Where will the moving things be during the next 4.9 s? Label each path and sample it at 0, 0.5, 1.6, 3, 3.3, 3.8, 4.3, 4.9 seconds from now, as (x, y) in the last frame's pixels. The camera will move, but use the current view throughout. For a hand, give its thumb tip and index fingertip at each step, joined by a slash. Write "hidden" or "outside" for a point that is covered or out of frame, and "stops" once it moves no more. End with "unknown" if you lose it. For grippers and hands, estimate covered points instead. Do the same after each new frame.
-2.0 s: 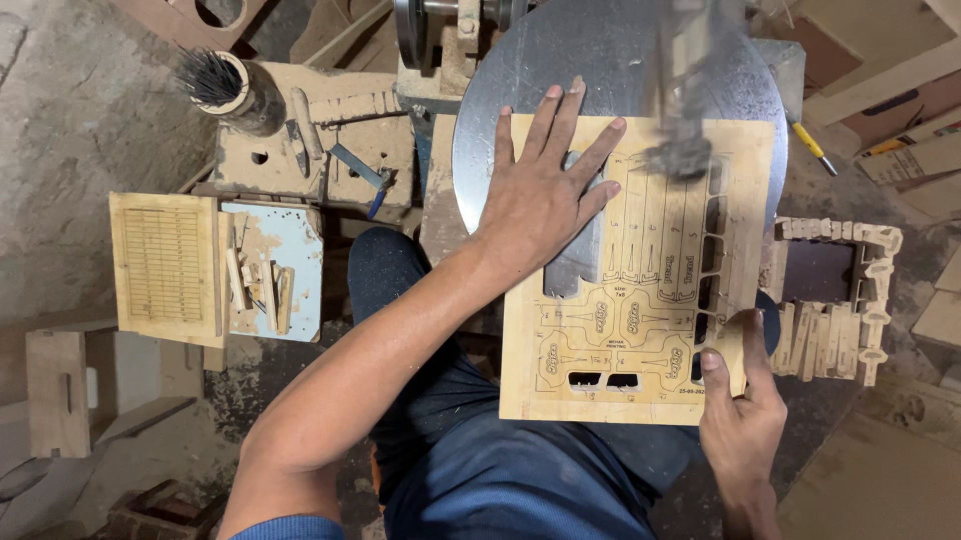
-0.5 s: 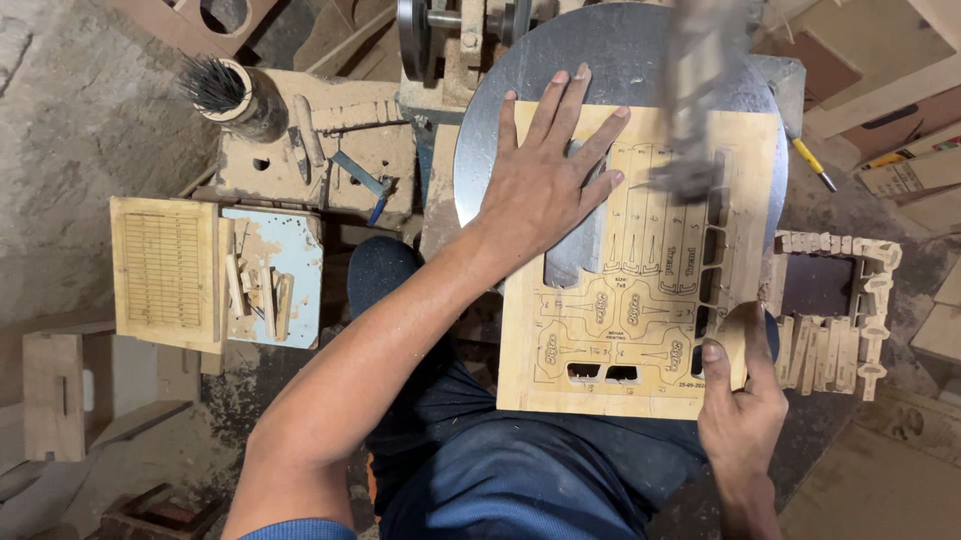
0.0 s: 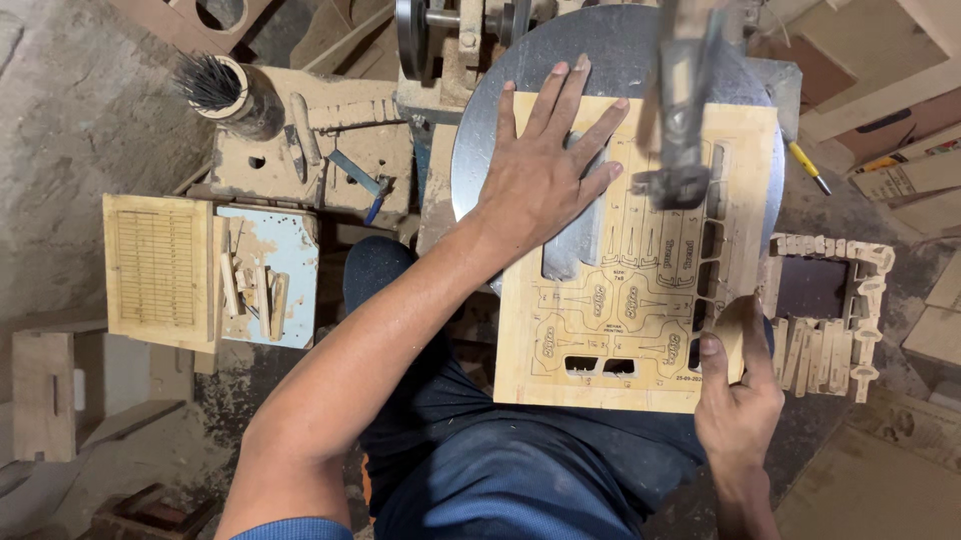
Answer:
plywood board with printed cutting pattern: (635, 252) (638, 244) (641, 227) (646, 203) (644, 200) (645, 188) (628, 184) (635, 163)
left hand: (619, 169)/(623, 102) (621, 160)/(627, 93) (621, 137)/(629, 73) (626, 109)/(633, 49) (625, 107)/(635, 45) (615, 142)/(642, 104) (562, 288)/(617, 184) (590, 309)/(610, 183)
right hand: (709, 338)/(753, 302) (709, 333)/(753, 296) (714, 313)/(758, 279) (716, 292)/(767, 259) (717, 291)/(766, 257) (732, 272)/(774, 229) (754, 221)/(779, 176) (635, 306)/(673, 265)

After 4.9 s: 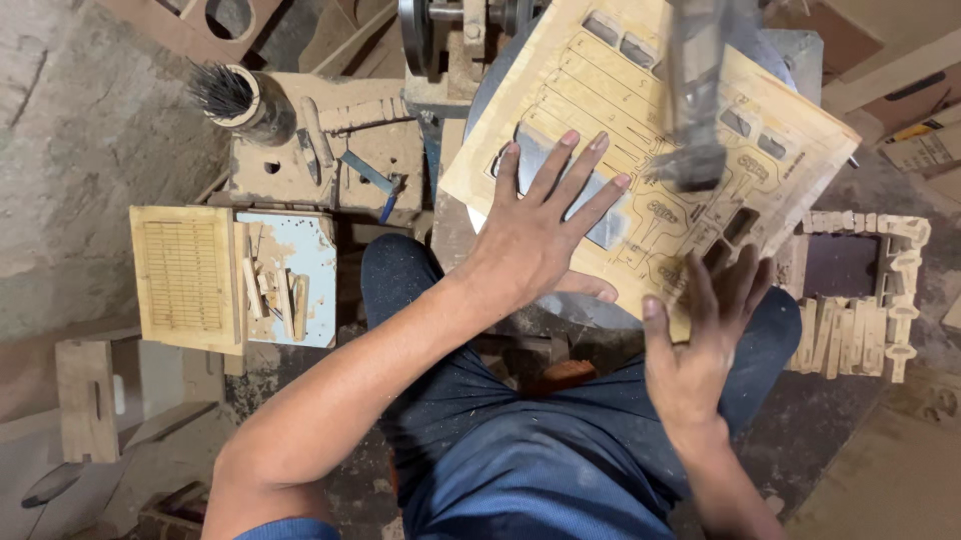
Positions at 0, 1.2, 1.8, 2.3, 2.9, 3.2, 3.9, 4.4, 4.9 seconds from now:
plywood board with printed cutting pattern: (649, 153) (656, 148) (640, 146) (628, 142) (615, 157) (616, 159) (621, 162) (594, 165) (612, 146)
left hand: (607, 305)/(623, 176) (604, 298)/(621, 173) (641, 173)/(660, 58) (637, 171)/(602, 66) (628, 174)/(572, 84) (628, 174)/(560, 98) (615, 154)/(527, 72) (458, 232)/(388, 172) (334, 237)/(318, 224)
right hand: (654, 300)/(692, 256) (734, 241)/(750, 205) (746, 211)/(773, 183) (638, 269)/(681, 221) (651, 271)/(691, 209) (664, 266)/(694, 207) (770, 178)/(801, 126) (646, 290)/(650, 269) (630, 343)/(643, 333)

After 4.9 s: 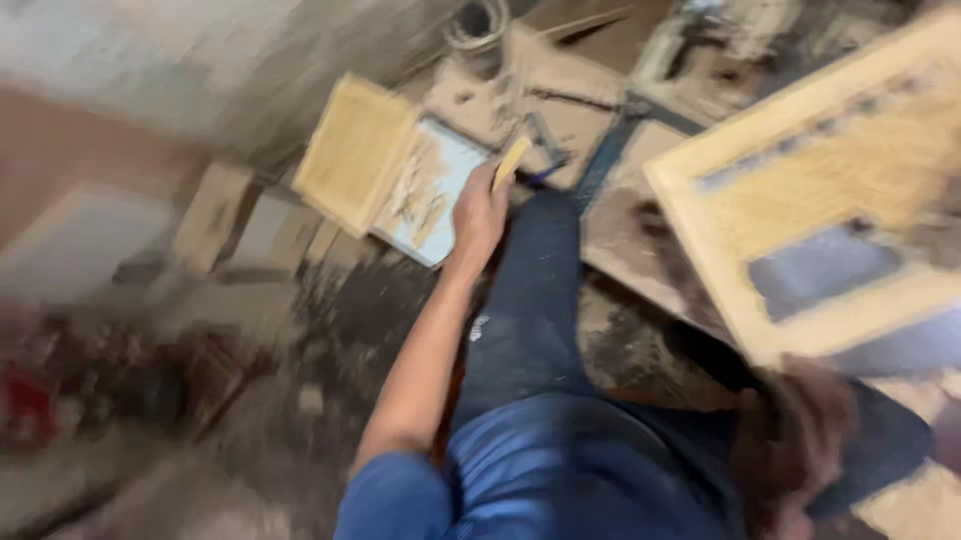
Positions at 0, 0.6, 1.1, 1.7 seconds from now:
plywood board with printed cutting pattern: (841, 198) (844, 257) (780, 190) (776, 153)
small yellow wooden cutout strip: (512, 158) (448, 218) stops
left hand: (507, 182)/(500, 165) (669, 218)/(677, 142) (721, 326)/(765, 249) (708, 298)/(765, 215)
right hand: (747, 384)/(767, 378) (824, 310)/(844, 290) (860, 336)/(884, 311) (809, 284)/(866, 265)

